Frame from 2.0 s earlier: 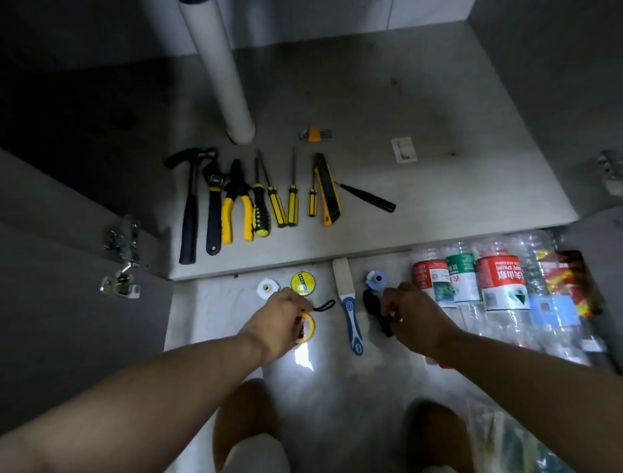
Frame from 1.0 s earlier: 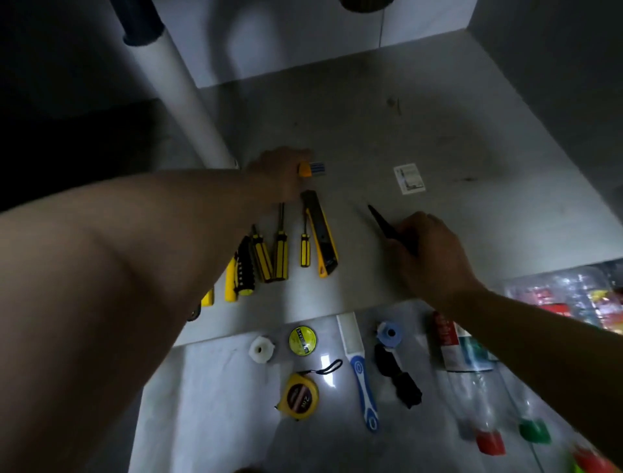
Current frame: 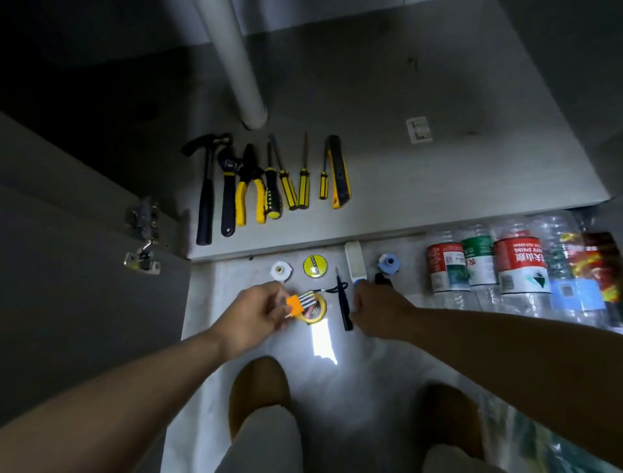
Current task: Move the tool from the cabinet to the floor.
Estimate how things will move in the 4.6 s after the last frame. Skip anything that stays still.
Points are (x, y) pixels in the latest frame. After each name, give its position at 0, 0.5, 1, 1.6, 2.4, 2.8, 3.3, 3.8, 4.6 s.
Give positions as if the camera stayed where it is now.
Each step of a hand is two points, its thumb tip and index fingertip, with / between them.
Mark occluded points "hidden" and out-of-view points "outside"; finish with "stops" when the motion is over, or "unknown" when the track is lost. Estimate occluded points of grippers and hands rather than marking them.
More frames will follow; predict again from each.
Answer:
black tweezers: (344, 302) (330, 298) stops
hex key set in orange holder: (296, 304) (282, 298) stops
claw hammer: (207, 187) (207, 187) (207, 185) (263, 183) (342, 231) (337, 247) (357, 312) (328, 338) (280, 318)
adjustable wrench: (229, 191) (229, 191) (229, 191) (229, 191) (225, 187) (205, 196) (228, 306) (209, 306) (192, 309)
left hand: (286, 308)/(282, 311) (284, 309)/(282, 299) (221, 221)/(194, 197) (274, 223)/(270, 209) (230, 198)/(222, 198) (211, 212)/(217, 207) (241, 321)/(242, 317) (219, 333)/(215, 314) (291, 334)/(295, 312)
right hand: (353, 314)/(360, 305) (370, 300)/(373, 304) (332, 249)/(323, 252) (263, 178)/(271, 183) (320, 200)/(321, 215) (308, 213)/(308, 231) (321, 294)/(331, 305) (302, 324)/(298, 327) (271, 320)/(275, 331)

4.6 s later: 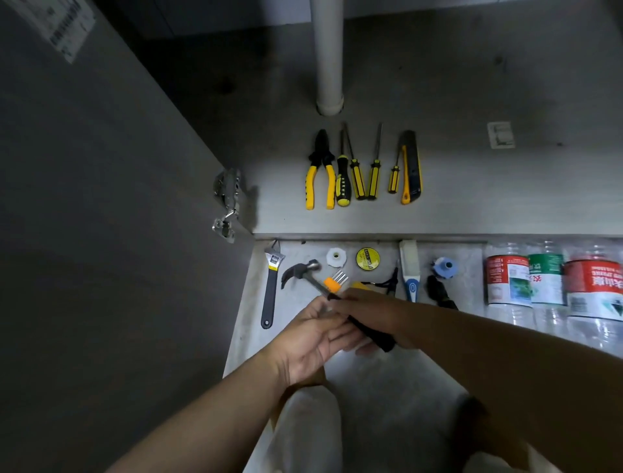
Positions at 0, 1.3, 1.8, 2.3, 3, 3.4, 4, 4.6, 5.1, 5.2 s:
claw hammer: (337, 303) (414, 358) stops
yellow-handled pliers: (320, 169) (320, 169) (324, 163) (304, 192) (302, 273) (301, 272) (309, 282) stops
yellow and black utility knife: (410, 167) (410, 167) (411, 164) (427, 169) (407, 337) (410, 345) (418, 346) stops
large black-grip screwdriver: (343, 173) (343, 173) (343, 173) (343, 173) (343, 173) (343, 173) (342, 164) (325, 195) (323, 307) (331, 310)
yellow striped flathead screwdriver: (355, 166) (355, 166) (355, 166) (355, 166) (355, 166) (355, 166) (355, 166) (346, 171) (411, 335) (415, 339)
left hand: (349, 320)/(353, 300) (359, 254)/(359, 259) (334, 181)/(310, 165) (316, 211)/(288, 202) (319, 302)/(291, 279) (300, 284)/(289, 273) (358, 182)/(337, 172) (334, 228)/(332, 212) (318, 336)/(313, 327) (326, 335)/(320, 327)
right hand: (330, 303)/(332, 315) (420, 328)/(427, 333) (409, 197)/(417, 181) (427, 195)/(444, 195) (425, 354)/(420, 328) (429, 342)/(421, 324) (386, 189)/(386, 181) (355, 185)/(370, 172) (437, 347)/(439, 334) (445, 348)/(433, 329)

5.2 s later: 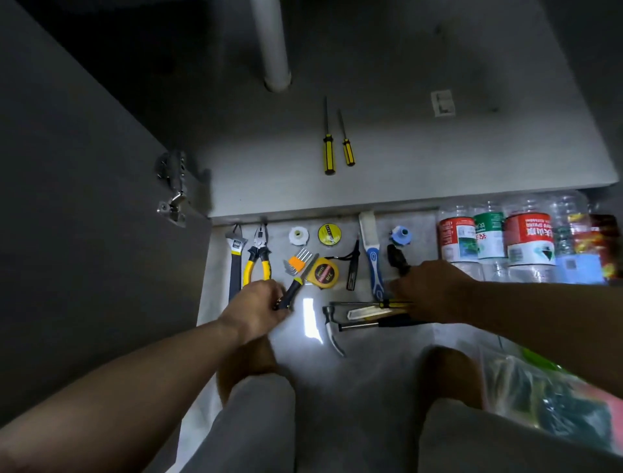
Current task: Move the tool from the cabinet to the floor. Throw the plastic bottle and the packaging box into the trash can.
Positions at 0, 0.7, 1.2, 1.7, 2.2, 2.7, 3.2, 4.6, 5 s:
large black-grip screwdriver: (295, 286) (293, 303) (302, 324) stops
yellow striped flathead screwdriver: (377, 304) (374, 303) (390, 297) stops
long yellow striped screwdriver: (328, 140) (328, 140) (328, 140) (328, 144) (348, 259) (312, 272) (311, 269) hidden hidden
small yellow screwdriver: (347, 144) (347, 144) (347, 144) (351, 141) (438, 237) (427, 239) (430, 229) hidden hidden
blue-label bottle with white cap: (575, 256) (575, 256) (575, 256) (575, 256) (575, 256) (575, 256) (575, 256) (591, 260) (602, 257)
left hand: (292, 311)/(286, 303) (303, 320)/(292, 310) (303, 240)/(299, 247) (330, 171)/(332, 170) (330, 295)/(338, 284) (320, 305)/(315, 290) (311, 298)/(316, 286) (525, 276)/(528, 278) (531, 273)/(537, 272)
right hand: (403, 308)/(392, 293) (397, 297)/(381, 281) (373, 240)/(371, 240) (360, 162)/(361, 157) (440, 258)/(443, 254) (429, 256)/(433, 249) (414, 261)/(413, 258) (582, 267)/outside (588, 265)/(597, 271)

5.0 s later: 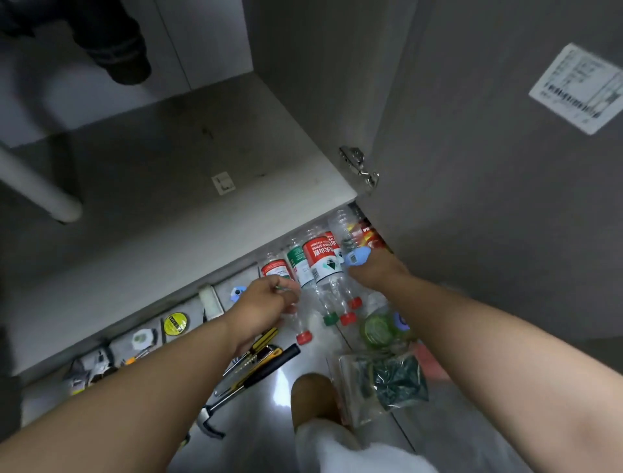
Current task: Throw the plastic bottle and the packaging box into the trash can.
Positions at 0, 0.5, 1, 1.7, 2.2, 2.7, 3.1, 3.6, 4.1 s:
blue-label bottle with white cap: (356, 254) (267, 274) (236, 275) outside outside outside hidden outside outside
left hand: (294, 295)/(300, 291) (285, 254)/(265, 257) (260, 261)/(241, 263) outside outside outside outside outside outside
right hand: (347, 264)/(364, 263) (313, 270)/(329, 259) (309, 269)/(336, 269) outside outside outside outside outside outside

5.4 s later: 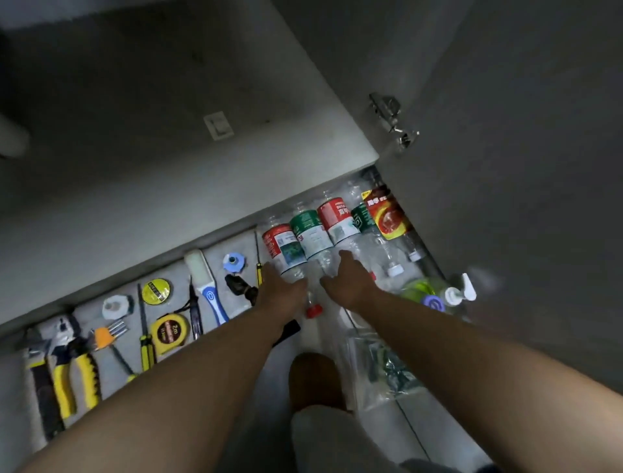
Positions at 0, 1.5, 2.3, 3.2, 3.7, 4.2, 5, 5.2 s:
red-capped bottle with landscape label: (288, 257) outside hidden outside outside stops
green-label bottle with green cap: (315, 243) outside outside stops
red-and-white-label bottle with red cap: (342, 227) (342, 227) (342, 227) (342, 227) (342, 227) (342, 227) (317, 245) (311, 251)
dark-green-label bottle with white cap: (369, 226) (369, 226) (369, 226) (369, 226) (369, 226) (369, 226) (345, 225) (341, 227)
left hand: (307, 276)/(279, 263) outside outside outside outside (327, 289)/(329, 293) (334, 237)/(318, 236) (331, 246)/(317, 246)
right hand: (320, 277)/(341, 252) outside unknown

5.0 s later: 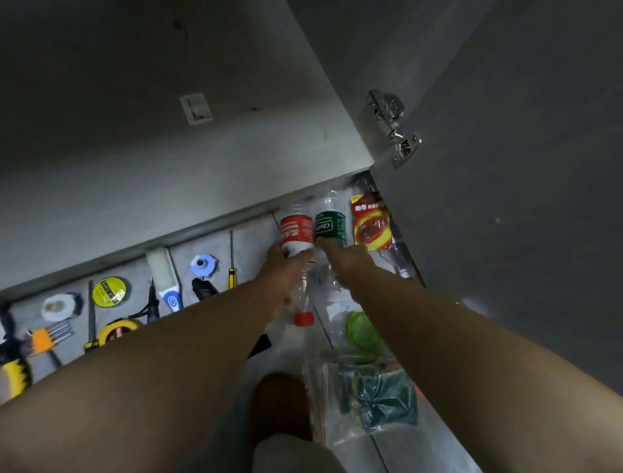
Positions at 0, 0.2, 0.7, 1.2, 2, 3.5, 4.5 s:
red-and-white-label bottle with red cap: (298, 254) (290, 261) (324, 264) hidden outside outside hidden
dark-green-label bottle with white cap: (331, 234) (326, 237) (372, 261) outside outside hidden hidden
left hand: (316, 248)/(300, 244) (312, 259)/(298, 256) (363, 301)/(350, 251) unknown
right hand: (317, 237)/(347, 251) (306, 240)/(337, 248) (353, 297)/(365, 246) unknown

